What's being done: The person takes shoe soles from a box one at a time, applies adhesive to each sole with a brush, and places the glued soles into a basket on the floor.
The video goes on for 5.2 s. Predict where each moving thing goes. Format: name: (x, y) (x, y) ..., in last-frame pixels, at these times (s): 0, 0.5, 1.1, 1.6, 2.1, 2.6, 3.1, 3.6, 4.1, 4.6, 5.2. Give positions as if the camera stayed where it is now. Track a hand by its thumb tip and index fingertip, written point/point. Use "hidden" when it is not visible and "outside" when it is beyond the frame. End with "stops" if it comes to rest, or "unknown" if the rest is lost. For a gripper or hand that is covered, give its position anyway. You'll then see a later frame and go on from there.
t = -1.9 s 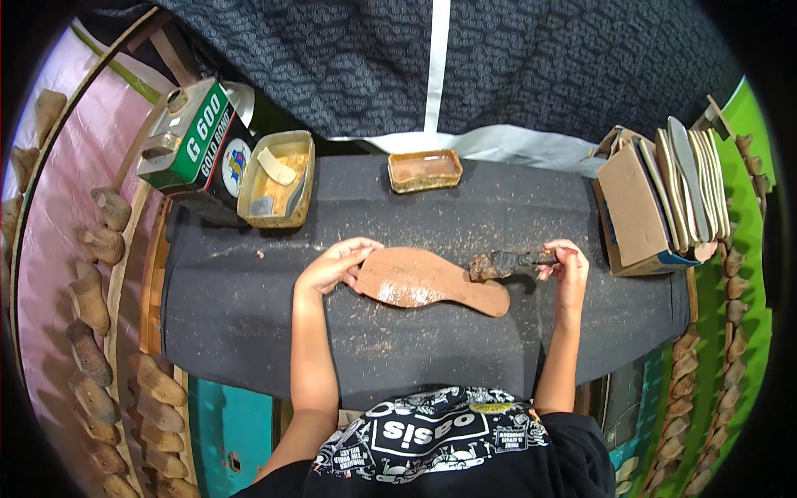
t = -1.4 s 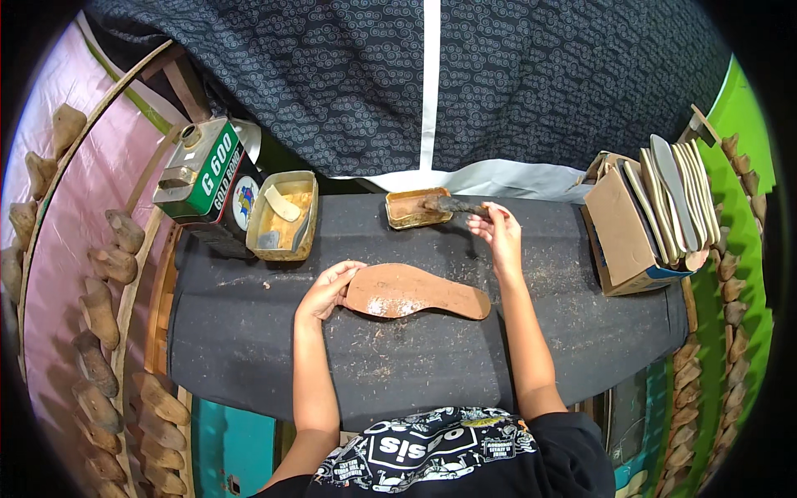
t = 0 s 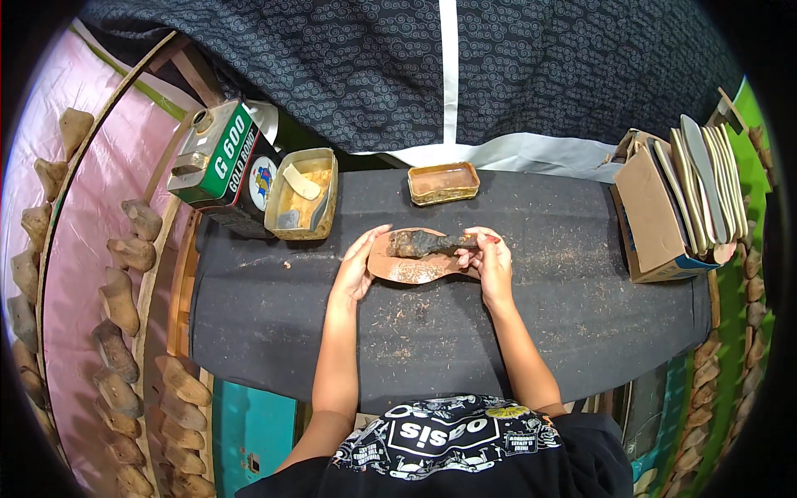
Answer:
brown shoe sole: (421, 265) (436, 263) (433, 261) (441, 254) (438, 259) (437, 254) stops
glue-crusted brush: (438, 244) (459, 242) (452, 243) (512, 250) (470, 239) (470, 231) (503, 215) (475, 174) (499, 178) (456, 223) (460, 226)
right hand: (484, 233)/(469, 231) (502, 231)/(491, 229) (497, 231)/(486, 229) (551, 229)/(540, 231) (513, 228)/(502, 227) (518, 223)/(506, 220) (540, 210)/(531, 208) (496, 170)/(492, 170) (537, 183)/(525, 181) (494, 216)/(485, 213) (500, 221)/(491, 217)

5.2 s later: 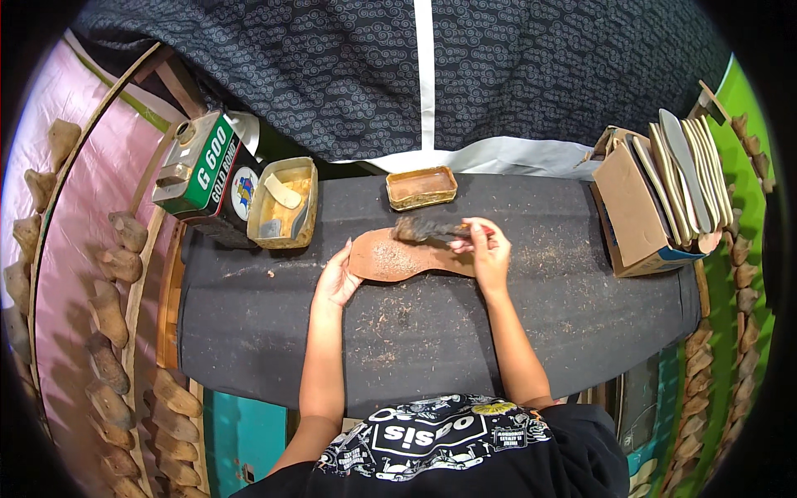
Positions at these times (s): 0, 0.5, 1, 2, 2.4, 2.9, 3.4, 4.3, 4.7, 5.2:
glue-crusted brush: (438, 230) (499, 240) (470, 244) (502, 249) (484, 257) (478, 254) (498, 255) (523, 249) (503, 241) (489, 197)
left hand: (346, 242)/(365, 239) (345, 243)/(361, 240) (345, 243)/(363, 239) (341, 239)/(365, 238) (341, 241)/(365, 240) (343, 242)/(369, 239) (345, 245)/(367, 239) (347, 244)/(365, 238) (347, 244)/(365, 238) (335, 242)/(349, 235)
right hand: (477, 224)/(469, 220) (532, 222)/(521, 226) (507, 222)/(495, 227) (528, 230)/(523, 234) (511, 237)/(508, 241) (508, 235)/(503, 237) (527, 234)/(522, 238) (550, 226)/(542, 232) (539, 224)/(530, 229) (533, 197)/(515, 200)

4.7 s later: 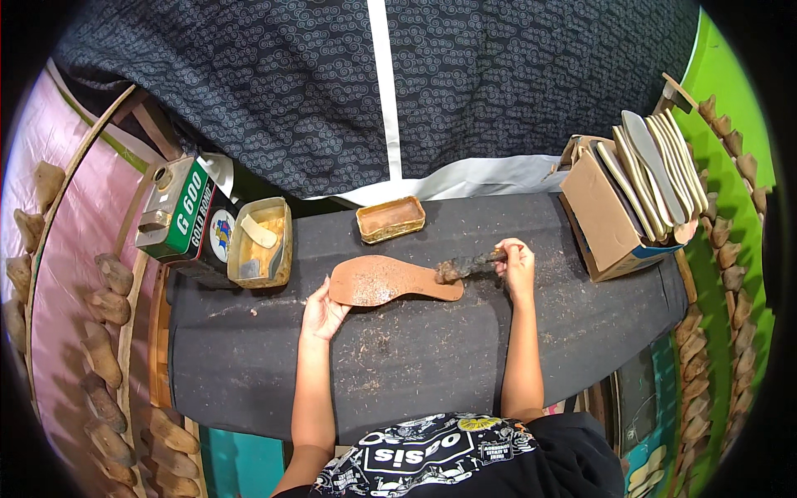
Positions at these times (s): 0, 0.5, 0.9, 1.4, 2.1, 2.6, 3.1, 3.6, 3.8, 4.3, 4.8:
brown shoe sole: (396, 279) (385, 272) (374, 273) (370, 273) (327, 373) outside outside outside outside outside outside
glue-crusted brush: (474, 264) (457, 224) (422, 208) (420, 212) (410, 211) stops
left hand: (325, 279)/(341, 272) (313, 278)/(325, 270) (306, 276)/(319, 268) (300, 275)/(314, 266) (255, 366)/(265, 358) outside outside outside outside outside outside
right hand: (510, 242)/(502, 248) (501, 217)/(484, 222) (451, 190)/(441, 199) (464, 194)/(446, 202) (395, 324)/(369, 367) (317, 483)/outside outside outside outside outside outside

